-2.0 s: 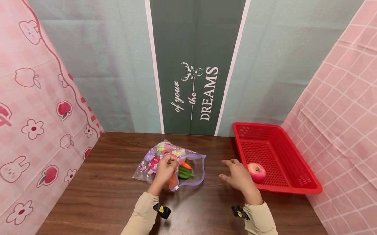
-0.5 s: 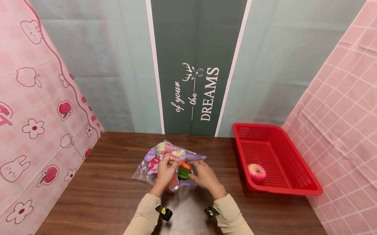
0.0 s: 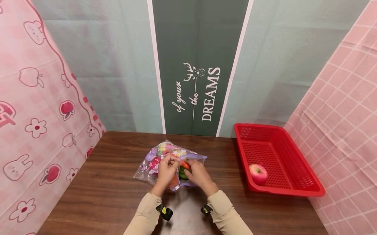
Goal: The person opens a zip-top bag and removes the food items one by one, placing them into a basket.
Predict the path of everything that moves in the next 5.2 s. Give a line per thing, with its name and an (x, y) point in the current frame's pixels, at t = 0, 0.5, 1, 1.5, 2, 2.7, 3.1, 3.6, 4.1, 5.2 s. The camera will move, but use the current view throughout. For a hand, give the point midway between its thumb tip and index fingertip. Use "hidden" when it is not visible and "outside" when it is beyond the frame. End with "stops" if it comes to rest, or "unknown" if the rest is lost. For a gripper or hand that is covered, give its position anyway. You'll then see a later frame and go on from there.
orange carrot with green top: (184, 164) (182, 165) (183, 166) (186, 166) (192, 167) (204, 171) (214, 170) (221, 170) (231, 165) (248, 142)
right hand: (189, 168) (186, 169) (190, 172) (197, 172) (209, 175) (224, 179) (235, 179) (243, 177) (253, 171) (267, 149)

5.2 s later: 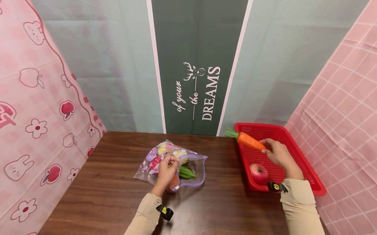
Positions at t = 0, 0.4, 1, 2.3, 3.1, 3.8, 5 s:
orange carrot with green top: (248, 141) (251, 137) (255, 138) (251, 145) (251, 151) stops
right hand: (268, 149) (270, 145) (273, 149) (267, 157) (268, 159) (265, 159) (256, 160)

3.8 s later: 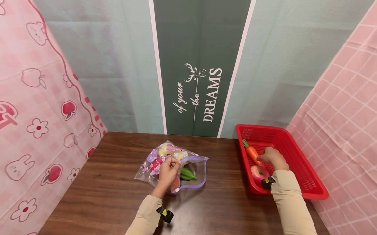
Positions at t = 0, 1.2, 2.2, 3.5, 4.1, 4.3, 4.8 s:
right hand: (267, 161) (257, 162) (242, 167) (202, 175) (195, 176) (192, 176) (189, 178)

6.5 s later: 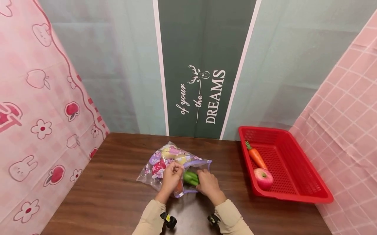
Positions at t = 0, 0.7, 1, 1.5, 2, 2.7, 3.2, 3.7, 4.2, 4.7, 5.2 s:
green pepper: (191, 178) (204, 181) (209, 183) (220, 174) (234, 163) (249, 151) (258, 150) (264, 153) (269, 157) (271, 163) (271, 164)
right hand: (202, 184) (219, 191) (222, 192) (233, 182) (246, 171) (261, 161) (270, 159) (276, 161) (280, 168) (283, 172) (282, 176)

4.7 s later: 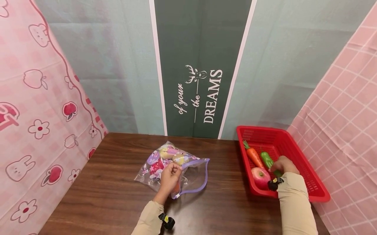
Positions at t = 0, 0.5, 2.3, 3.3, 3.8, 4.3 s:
right hand: (280, 172) (280, 175) (274, 167) (244, 168) (226, 171) (208, 178)

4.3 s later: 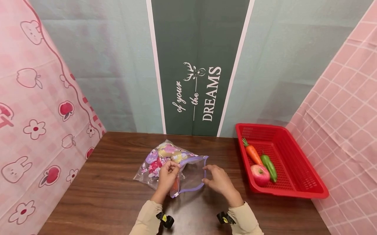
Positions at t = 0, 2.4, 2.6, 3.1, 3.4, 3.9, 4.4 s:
pale yellow potato: (179, 157) hidden (187, 171) (193, 172) (199, 173) (224, 167) (249, 165)

